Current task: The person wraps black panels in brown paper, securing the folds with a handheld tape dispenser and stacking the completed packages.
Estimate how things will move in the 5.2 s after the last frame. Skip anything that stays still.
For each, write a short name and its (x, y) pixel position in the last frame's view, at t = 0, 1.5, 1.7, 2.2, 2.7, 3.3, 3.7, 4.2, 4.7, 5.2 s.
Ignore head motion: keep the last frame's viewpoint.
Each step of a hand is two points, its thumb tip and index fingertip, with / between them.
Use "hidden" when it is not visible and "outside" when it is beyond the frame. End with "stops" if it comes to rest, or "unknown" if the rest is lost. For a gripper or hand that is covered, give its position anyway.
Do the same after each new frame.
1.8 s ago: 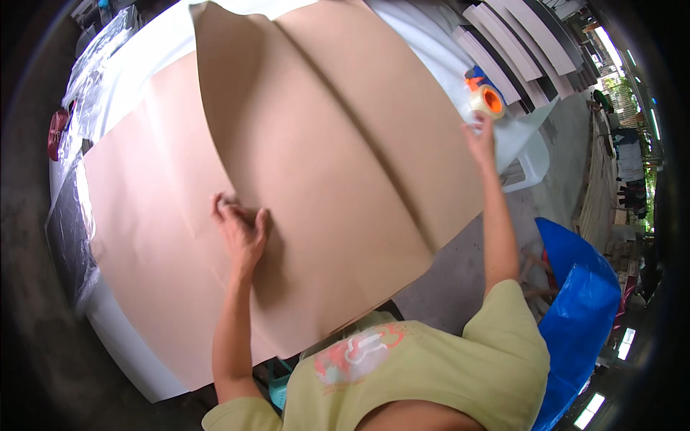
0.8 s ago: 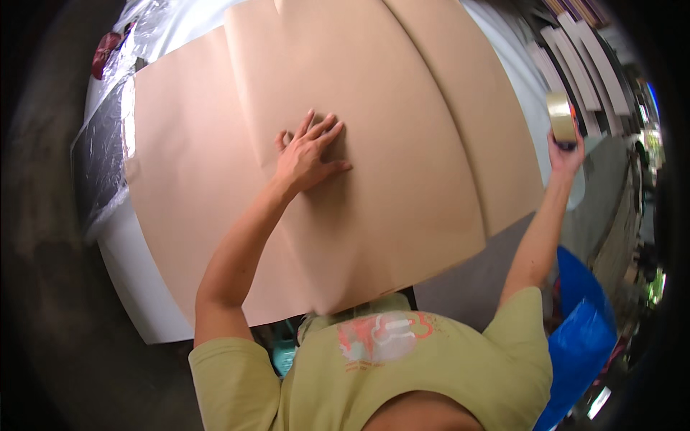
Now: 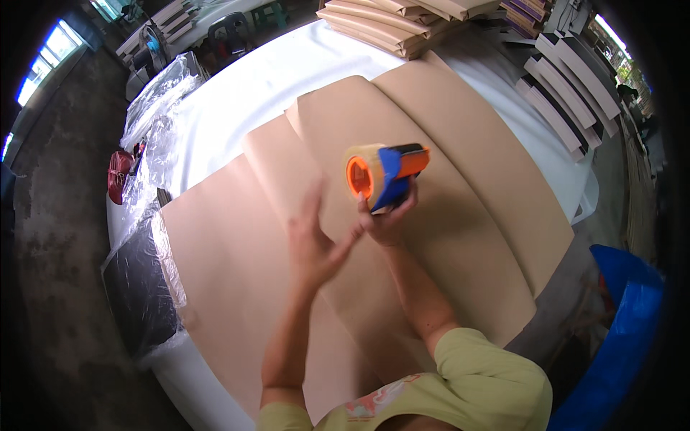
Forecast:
blue and orange tape dispenser: (384, 175) (381, 262) (383, 262) (440, 348) (493, 362) (508, 186) (513, 193) stops
brown paper-wrapped panel package: (394, 221) (378, 206) (381, 206) (386, 249) (400, 243) (421, 249) (429, 277) (410, 289) (406, 265) (414, 261)
left hand: (361, 231)/(336, 190) (343, 181)/(314, 143) (372, 217)/(362, 183) (371, 204)/(348, 164) (361, 209)/(339, 176) (431, 349)/(437, 325) (435, 362)/(429, 320) (381, 379)/(408, 325) (378, 362)/(398, 345) (380, 360)/(399, 344)
right hand: (362, 195)/(412, 175) (376, 261)/(376, 242) (378, 264)/(378, 239) (438, 347)/(439, 329) (479, 347)/(477, 346) (524, 183)/(524, 175) (527, 316)/(516, 319) (402, 392)/(406, 384) (437, 341)/(441, 324) (526, 316)/(534, 309)

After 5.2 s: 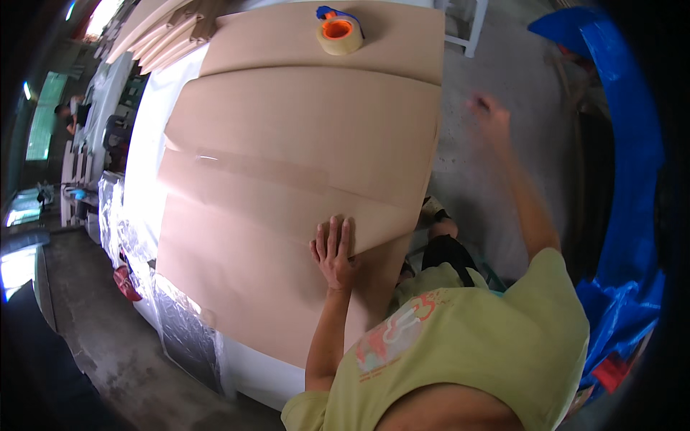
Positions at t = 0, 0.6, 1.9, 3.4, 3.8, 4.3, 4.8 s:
brown paper-wrapped panel package: (296, 151) (309, 154) (316, 164) (308, 156) (298, 145) (304, 139) (304, 131)
left hand: (351, 247)/(345, 221) (355, 250)/(309, 256) (339, 254)/(336, 263) (380, 168)/(336, 155) (379, 174)/(343, 155) (376, 176)/(346, 150) (370, 178)/(342, 149)
right hand: (460, 110)/(464, 98) (386, 108)/(358, 94) (385, 72)/(388, 66) (386, 174)/(343, 178) (398, 102)/(358, 102) (394, 88)/(373, 104) (389, 112)/(371, 117)

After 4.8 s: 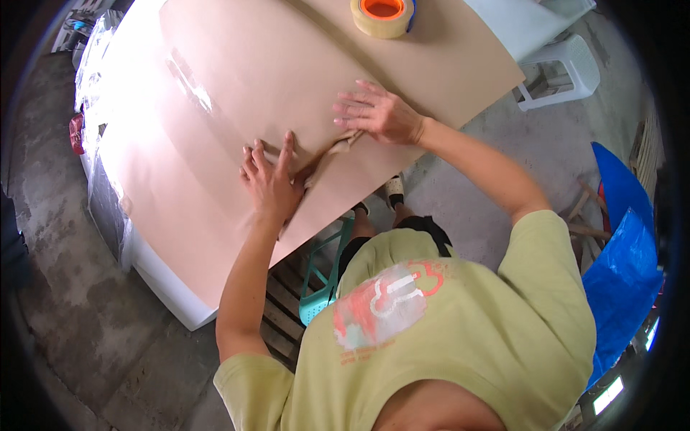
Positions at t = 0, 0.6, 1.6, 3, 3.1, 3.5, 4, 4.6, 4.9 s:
blue and orange tape dispenser: (383, 13) (383, 13) (383, 13) (383, 13) (384, 2) (230, 140) (229, 224) (257, 192) (262, 186)
brown paper-wrapped panel package: (264, 97) (237, 109) (221, 114) (241, 90) (242, 80) (235, 122) (231, 135) (230, 147) (226, 143)
left hand: (302, 173)/(291, 135) (273, 214)/(264, 192) (262, 183)/(236, 181) (267, 145)/(244, 200) (266, 134)/(241, 189) (249, 168)/(234, 169) (226, 196)/(238, 168) (230, 174)/(212, 191) (223, 214)/(207, 252)
right hand: (365, 124)/(338, 122) (370, 114)/(354, 116) (363, 108)/(370, 100) (401, 16)/(416, 12) (393, 18)/(401, 0) (282, 77)/(225, 73) (266, 174)/(236, 193) (288, 154)/(263, 162) (287, 154)/(266, 159)

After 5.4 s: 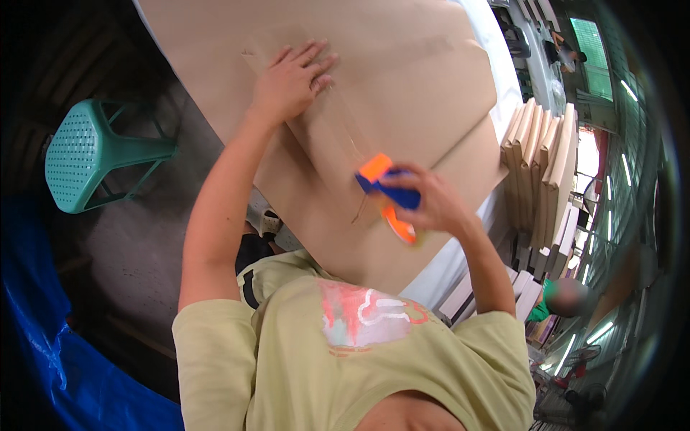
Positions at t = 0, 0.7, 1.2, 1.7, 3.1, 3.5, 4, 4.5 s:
blue and orange tape dispenser: (390, 196) (441, 256) (436, 248) stops
brown paper-wrapped panel package: (372, 102) (391, 93) (404, 78) (387, 27) (418, 68) (422, 87) (417, 80) (406, 71)
left hand: (328, 77)/(335, 56) (269, 26)/(252, 16) (358, 18)/(342, 24) (421, 28)/(420, 24) outside/(350, 3) (329, 12)/(336, 11) (284, 53)/(367, 53) (284, 55)/(369, 63)
right hand: (397, 209)/(386, 183) (459, 261)/(454, 240) (414, 201)/(413, 193) (213, 72)/(245, 55) (447, 189)/(438, 164) (433, 188)/(432, 174) (304, 207)/(310, 194) (230, 84)/(255, 83)

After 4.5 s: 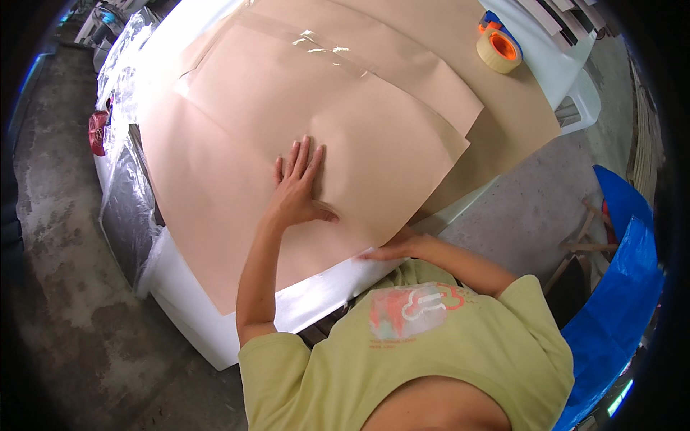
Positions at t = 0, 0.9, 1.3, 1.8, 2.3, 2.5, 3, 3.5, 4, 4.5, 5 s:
brown paper-wrapped panel package: (323, 119) (319, 81) (314, 108) (324, 95) (340, 111) (330, 102) (330, 109) (317, 89) (318, 85) (319, 94) (311, 69)
left hand: (337, 225)/(321, 147) (323, 187)/(267, 178) (345, 208)/(319, 212) (318, 227)/(310, 234) (357, 177)/(325, 208) (431, 224)/(393, 228) (347, 148)/(314, 127) (373, 138)/(341, 107) (362, 151)/(344, 114) (343, 163)/(333, 133) (369, 123)/(347, 95)
right hand: (363, 259)/(358, 236) (454, 75)/(447, 44) (431, 84)/(409, 57) (423, 63)/(418, 58) (440, 102)/(435, 58) (460, 103)/(446, 61) (367, 140)/(324, 116) (395, 127)/(352, 106) (414, 79)/(390, 78) (384, 109)/(351, 98) (378, 107)/(349, 95)

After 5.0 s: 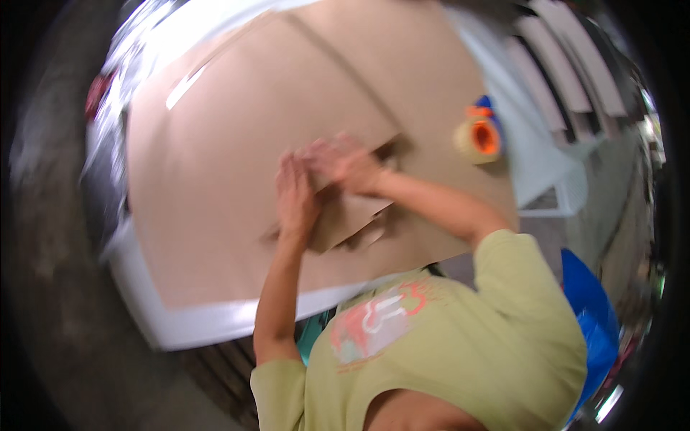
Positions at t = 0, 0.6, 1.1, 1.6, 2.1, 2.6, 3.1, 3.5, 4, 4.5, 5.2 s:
blue and orange tape dispenser: (481, 133) (481, 133) (481, 133) (481, 133) (481, 133) (481, 133) (481, 133) (481, 133) (481, 133) (470, 138) (286, 180)
brown paper-wrapped panel package: (280, 124) (287, 117) (271, 121) (259, 119) (264, 125) (270, 130) (255, 147) (265, 154) (269, 133) (269, 130) (259, 157)
left hand: (321, 188)/(305, 159) (301, 192)/(291, 166) (260, 237)/(254, 214) (268, 220)/(260, 215) (284, 194)/(272, 200) (331, 167)/(299, 155) (300, 180)/(267, 174) (297, 178)/(267, 168) (300, 172)/(269, 165) (266, 166)/(232, 191) (253, 182)/(243, 171)
right hand: (334, 174)/(307, 159) (367, 192)/(339, 186) (350, 165)/(338, 163) (350, 160)/(338, 151) (351, 151)/(357, 132) (345, 140)/(360, 91) (336, 204)/(330, 144) (319, 211)/(287, 167) (350, 200)/(329, 149) (476, 144)/(479, 127) (313, 168)/(268, 172)

